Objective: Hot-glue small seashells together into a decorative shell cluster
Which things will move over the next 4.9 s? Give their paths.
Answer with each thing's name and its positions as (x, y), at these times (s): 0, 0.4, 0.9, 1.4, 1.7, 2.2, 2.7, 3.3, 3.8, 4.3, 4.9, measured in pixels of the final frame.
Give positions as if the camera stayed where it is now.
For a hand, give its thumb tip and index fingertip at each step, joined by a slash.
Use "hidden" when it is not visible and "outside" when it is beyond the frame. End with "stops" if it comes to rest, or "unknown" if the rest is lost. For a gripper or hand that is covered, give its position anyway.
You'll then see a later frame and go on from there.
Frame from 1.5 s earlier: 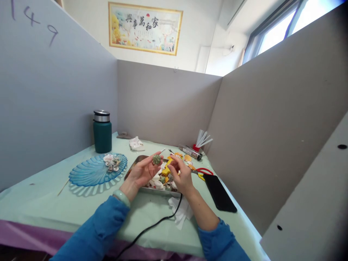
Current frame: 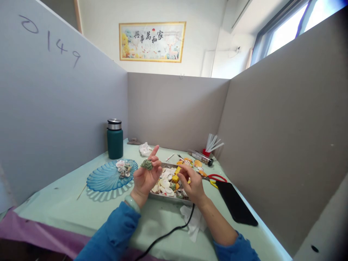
green seashell cluster: (147, 165) (150, 165) (152, 168) (175, 170) (177, 171) (177, 170) (177, 171) (177, 170) (177, 168) (179, 169) (176, 169)
left hand: (148, 164)/(149, 148) (151, 165)/(153, 147) (153, 169)/(157, 149) (171, 169)/(170, 157) (175, 172)/(170, 156) (176, 172)/(170, 156) (176, 173)/(171, 158) (176, 172)/(171, 156) (176, 170)/(168, 155) (167, 164)/(169, 157) (172, 170)/(169, 156)

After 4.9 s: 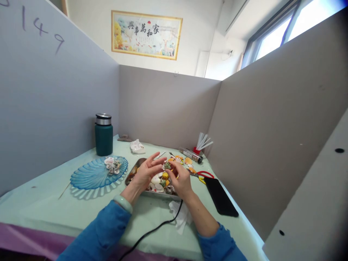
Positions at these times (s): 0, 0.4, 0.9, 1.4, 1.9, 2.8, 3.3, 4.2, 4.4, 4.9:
left hand: (162, 167)/(160, 153) (165, 167)/(159, 151) (166, 168)/(159, 151) (166, 169)/(162, 153) (166, 169)/(162, 153) (165, 166)/(159, 151) (166, 168)/(159, 151) (166, 168)/(160, 152) (158, 161)/(158, 151) (144, 155)/(145, 149)

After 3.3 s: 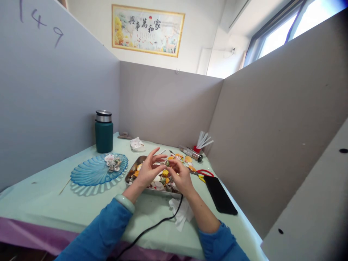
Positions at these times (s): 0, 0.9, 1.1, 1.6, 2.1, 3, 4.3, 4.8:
left hand: (166, 166)/(160, 149) (166, 166)/(160, 150) (158, 158)/(158, 148) (144, 153)/(145, 147) (161, 162)/(159, 150) (167, 166)/(162, 152) (166, 165)/(160, 151) (165, 166)/(159, 152)

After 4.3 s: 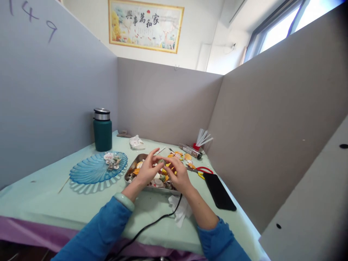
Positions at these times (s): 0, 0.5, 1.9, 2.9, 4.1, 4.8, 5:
green seashell cluster: (162, 162) (162, 163) (164, 164) (167, 162) (100, 163) stops
left hand: (165, 163)/(160, 149) (164, 164)/(159, 149) (164, 159)/(161, 153) (166, 164)/(160, 149) (137, 164)/(141, 156) (135, 165)/(139, 156) (136, 172)/(139, 165)

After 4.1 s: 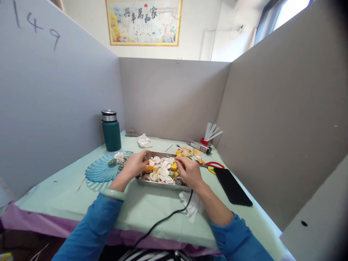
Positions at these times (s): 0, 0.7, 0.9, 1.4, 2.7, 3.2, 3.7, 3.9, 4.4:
orange scallop shell: (149, 168) (149, 168) (149, 168) (150, 163) (168, 174) stops
left hand: (146, 162)/(150, 153) (144, 163)/(148, 154) (146, 170)/(148, 163) (145, 161)/(148, 151) (145, 167)/(154, 157) (162, 160)/(161, 146) (168, 161)/(165, 148) stops
right hand: (177, 162)/(173, 160) (177, 162)/(173, 162) (177, 163)/(173, 162) (177, 163)/(173, 163) (176, 163)/(173, 164) (170, 168)/(169, 168) (172, 166)/(170, 168) (172, 166)/(171, 168) (177, 162)/(174, 162)

